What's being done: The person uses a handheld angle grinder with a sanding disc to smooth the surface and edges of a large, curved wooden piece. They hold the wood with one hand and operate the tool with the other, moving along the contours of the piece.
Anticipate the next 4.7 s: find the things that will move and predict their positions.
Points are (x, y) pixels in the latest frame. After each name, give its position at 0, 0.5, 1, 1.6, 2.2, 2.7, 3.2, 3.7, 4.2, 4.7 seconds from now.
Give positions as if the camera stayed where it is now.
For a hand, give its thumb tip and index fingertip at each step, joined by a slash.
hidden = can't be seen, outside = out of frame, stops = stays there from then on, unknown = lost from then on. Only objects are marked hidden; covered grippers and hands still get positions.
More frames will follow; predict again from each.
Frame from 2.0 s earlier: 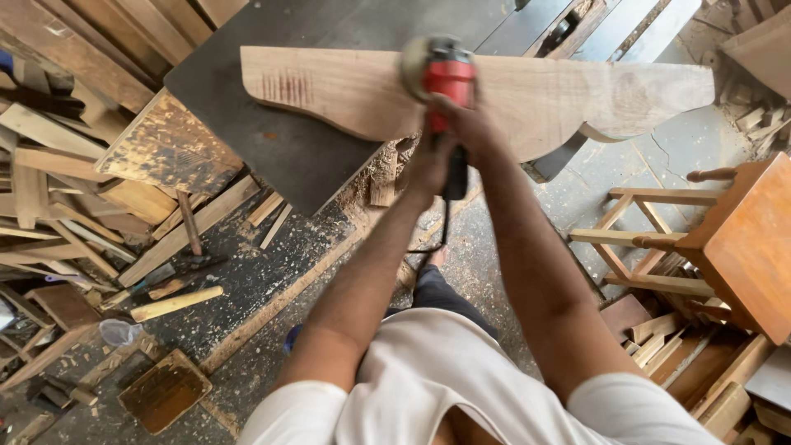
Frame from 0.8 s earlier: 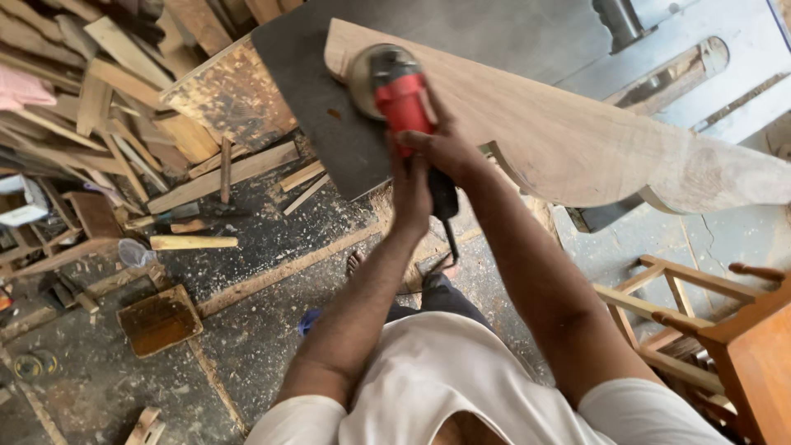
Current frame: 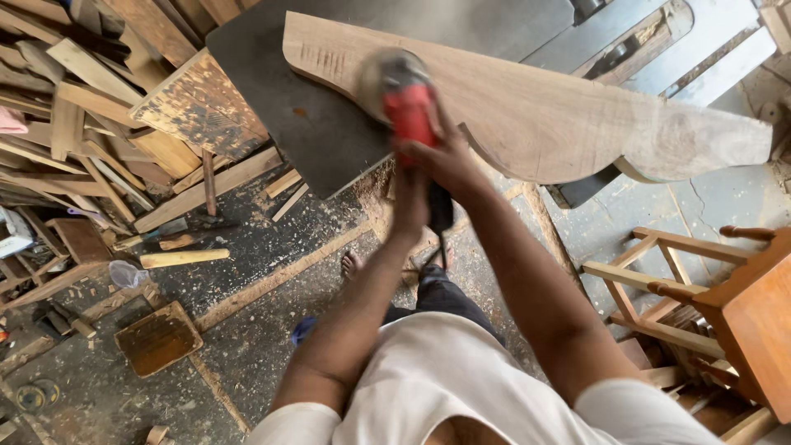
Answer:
red and black angle grinder: (414, 127) (543, 144) (360, 93) (649, 158) (476, 107) (681, 185) (411, 129) (564, 203) (445, 169) (581, 193)
left hand: (419, 161)/(409, 137) (535, 170)/(534, 143) (372, 118)/(354, 99) (638, 175)/(622, 158) (486, 134)/(483, 121) (679, 207)/(660, 173) (414, 158)/(424, 152) (551, 238)/(538, 202) (452, 200)/(450, 183) (572, 223)/(558, 189)
right hand: (406, 148)/(437, 84) (529, 150)/(579, 123) (353, 110)/(382, 43) (638, 157)/(685, 136) (469, 128)/(496, 72) (668, 188)/(717, 168) (396, 146)/(439, 95) (546, 211)/(597, 185) (422, 178)/(480, 131) (567, 200)/(613, 171)

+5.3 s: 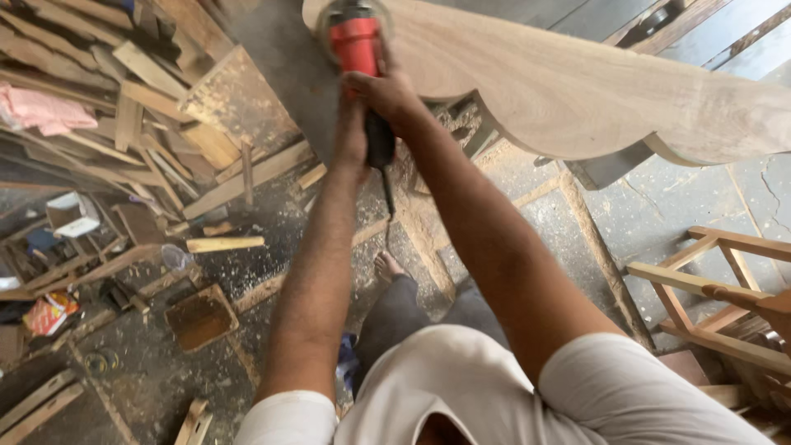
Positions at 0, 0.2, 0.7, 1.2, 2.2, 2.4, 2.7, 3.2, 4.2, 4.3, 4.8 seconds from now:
red and black angle grinder: (361, 68) (341, 61) (379, 76) (377, 61) (338, 29) (395, 52) (570, 99) (701, 133) (790, 173) (742, 162) (782, 192)
left hand: (353, 85)/(371, 75) (339, 83)/(355, 75) (386, 98)/(389, 86) (383, 83)/(385, 69) (330, 42)/(358, 46) (384, 71)/(407, 70) (576, 126)/(566, 101) (691, 154)/(678, 148) (782, 185)/(762, 163) (736, 176)/(718, 171) (779, 206)/(762, 182)
right hand: (343, 77)/(382, 21) (330, 75)/(365, 11) (379, 97)/(414, 39) (371, 77)/(410, 20) (319, 31)/outside (385, 66)/(424, 6) (553, 107)/(602, 63) (693, 130)/(752, 104) (784, 161)/outside (731, 157)/(783, 134) (780, 184)/outside

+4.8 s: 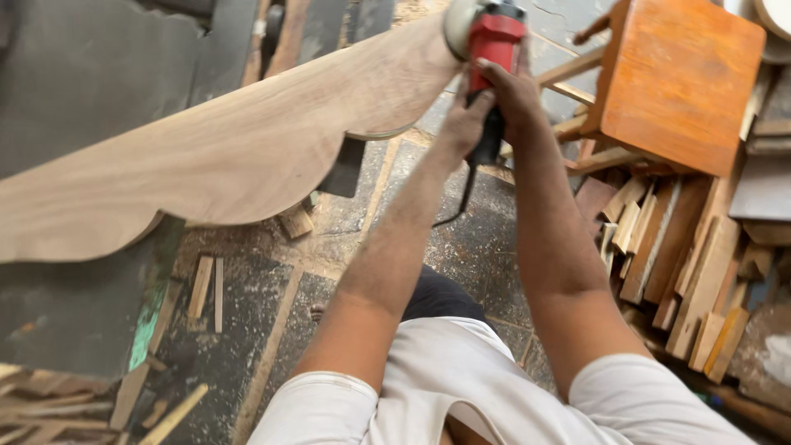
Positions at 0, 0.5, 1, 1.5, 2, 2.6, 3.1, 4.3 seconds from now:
red and black angle grinder: (489, 68) (310, 179) (381, 162) (313, 178) (278, 193) (488, 89) (414, 121) (480, 74)
left hand: (490, 87)/(475, 67) (315, 218)/(319, 194) (397, 191)/(394, 169) (320, 214)/(325, 193) (290, 227)/(285, 201) (489, 115)/(468, 90) (430, 153)/(420, 134) (484, 98)/(456, 75)
right hand: (479, 67)/(517, 32) (299, 200)/(326, 141) (373, 178)/(396, 135) (305, 195)/(328, 143) (265, 214)/(297, 137) (471, 89)/(511, 45) (399, 132)/(427, 74) (464, 72)/(502, 21)

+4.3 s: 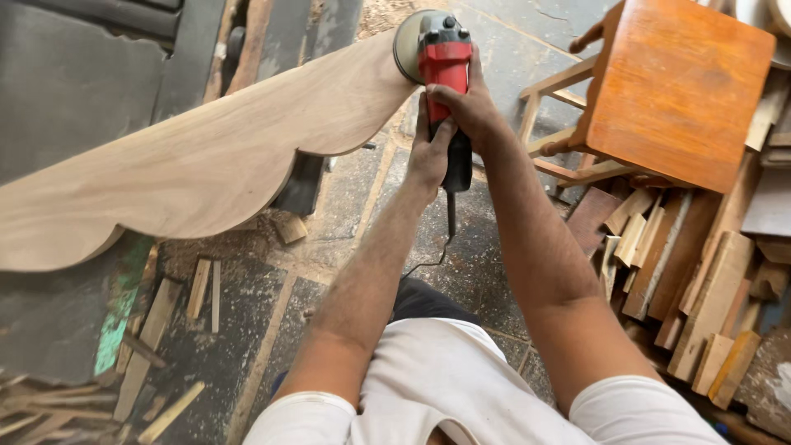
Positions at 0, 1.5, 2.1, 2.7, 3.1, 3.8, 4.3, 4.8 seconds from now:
red and black angle grinder: (446, 91) (131, 173) (92, 240) (406, 132) (239, 206) (316, 165) (463, 97) (527, 196)
left hand: (447, 116)/(425, 92) (123, 196)/(128, 164) (103, 268)/(113, 242) (409, 161)/(387, 131) (246, 243)/(260, 226) (327, 195)/(308, 170) (463, 141)/(444, 110) (213, 211)/(243, 181)
right hand: (427, 91)/(469, 37) (107, 182)/(131, 106) (77, 261)/(76, 177) (389, 135)/(420, 84) (222, 219)/(259, 156) (302, 182)/(339, 114) (449, 102)/(480, 58) (528, 196)/(535, 171)

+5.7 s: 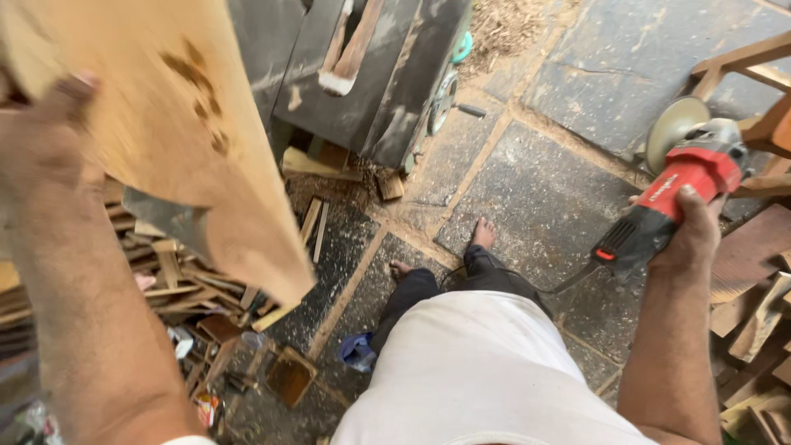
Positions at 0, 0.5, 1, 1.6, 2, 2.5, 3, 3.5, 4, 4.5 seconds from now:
red and black angle grinder: (676, 192) (726, 163) (580, 94) (315, 140) (159, 197) (225, 165) (420, 91) (198, 215) (210, 239) (372, 177)
long scalloped wooden board: (154, 105) (202, 139) (290, 129) (277, 141) stops
left hand: (110, 82)/(77, 62) (191, 173)/(191, 173) (322, 170)/(339, 183) (305, 160)/(315, 136) (140, 215)/(163, 188) (223, 177)/(231, 161) (417, 109)/(412, 82) (186, 239)/(221, 212) (202, 260)/(235, 232) (371, 206)/(370, 177)
right hand: (683, 194)/(704, 169) (733, 179)/(764, 136) (568, 111)/(604, 51) (294, 150)/(305, 88) (141, 212)/(143, 152) (215, 178)/(214, 113) (397, 92)/(423, 31) (189, 227)/(199, 171) (209, 254)/(208, 199) (373, 187)/(395, 127)

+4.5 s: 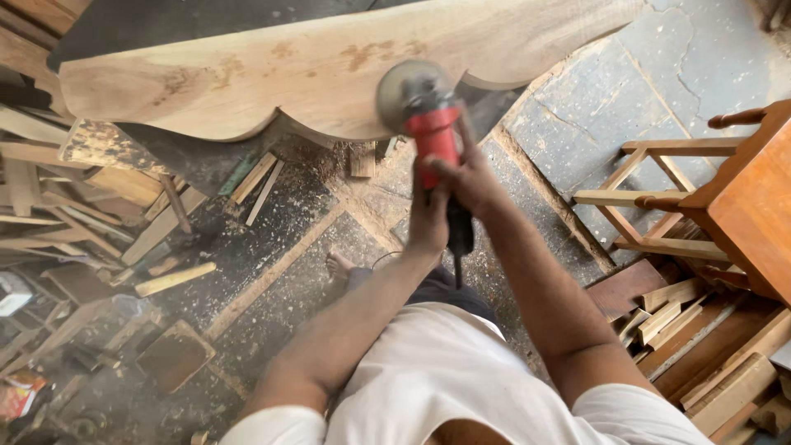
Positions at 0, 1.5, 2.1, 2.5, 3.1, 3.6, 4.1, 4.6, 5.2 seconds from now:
red and black angle grinder: (435, 148) (429, 79) (325, 56) (179, 95) (542, 52) (502, 81) (191, 111) (296, 145) (455, 115)
left hand: (442, 177)/(430, 147) (431, 97)/(425, 78) (307, 62)/(335, 47) (171, 110)/(216, 98) (547, 58)/(536, 50) (499, 101)/(492, 76) (181, 134)/(230, 120) (282, 174)/(314, 154) (451, 139)/(443, 116)
right hand: (432, 159)/(466, 104) (420, 80)/(456, 28) (305, 50)/outside (162, 101)/(174, 21) (530, 36)/outside (494, 77)/(542, 34) (174, 121)/(201, 55) (282, 160)/(315, 91) (446, 120)/(488, 73)

